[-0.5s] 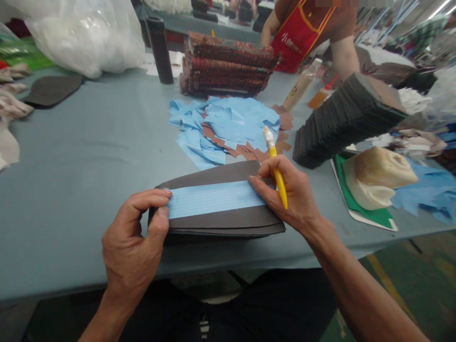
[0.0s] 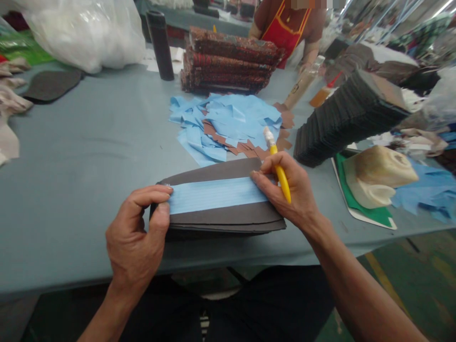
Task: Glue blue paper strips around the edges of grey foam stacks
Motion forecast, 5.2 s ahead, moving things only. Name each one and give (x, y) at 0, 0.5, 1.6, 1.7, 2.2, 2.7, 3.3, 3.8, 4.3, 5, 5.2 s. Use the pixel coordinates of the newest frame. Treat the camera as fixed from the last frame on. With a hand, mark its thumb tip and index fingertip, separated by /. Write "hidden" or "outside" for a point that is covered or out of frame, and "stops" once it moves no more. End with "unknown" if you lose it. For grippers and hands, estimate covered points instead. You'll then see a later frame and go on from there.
yellow-handled glue brush: (279, 166) (280, 169) (282, 170) (284, 170) (283, 170) (284, 170) (291, 167) (299, 164) (316, 158) (280, 163) (280, 167)
right hand: (254, 174)/(263, 174) (254, 173)/(266, 173) (259, 170)/(271, 173) (260, 170)/(271, 173) (261, 170)/(272, 174) (261, 169)/(272, 173) (265, 162)/(276, 167) (276, 156)/(287, 162) (286, 148)/(298, 155) (252, 166)/(262, 167) (253, 172)/(262, 171)

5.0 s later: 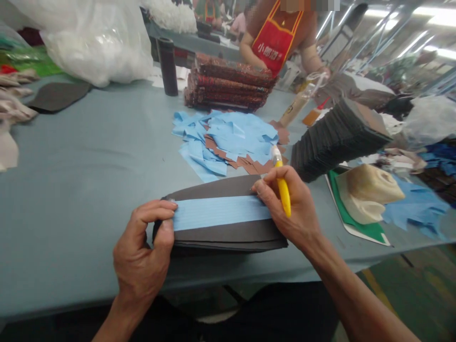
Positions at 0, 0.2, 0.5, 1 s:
yellow-handled glue brush: (282, 183) (282, 186) (270, 189) (220, 207)
right hand: (255, 184)/(265, 186) (256, 190)/(265, 189) (239, 191)/(247, 189) (207, 213)/(203, 219)

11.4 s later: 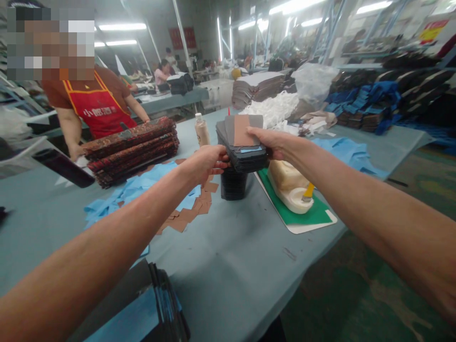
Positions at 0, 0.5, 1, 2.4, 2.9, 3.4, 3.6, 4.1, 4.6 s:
grey foam stack with brown strip: (242, 139) (236, 139) (238, 139) hidden (130, 177) (69, 312) (56, 341) outside outside
left hand: (231, 150)/(230, 154) (224, 142)/(224, 147) (223, 132)/(224, 142) unknown

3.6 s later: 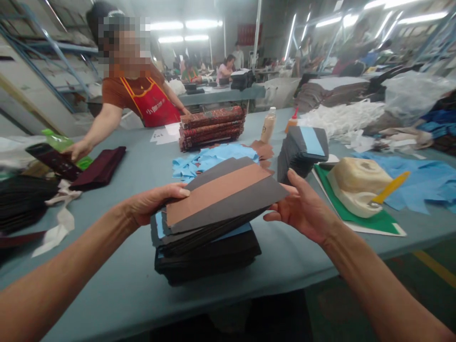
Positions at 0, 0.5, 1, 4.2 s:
grey foam stack with brown strip: (218, 199) (215, 216) (216, 218) (216, 261)
left hand: (192, 194)/(194, 194) (193, 207)/(196, 203) (193, 211)/(198, 203) (188, 292)/(200, 288)
right hand: (278, 168)/(257, 181) (258, 211)/(249, 211) (249, 216)/(249, 218) (269, 290)/(252, 292)

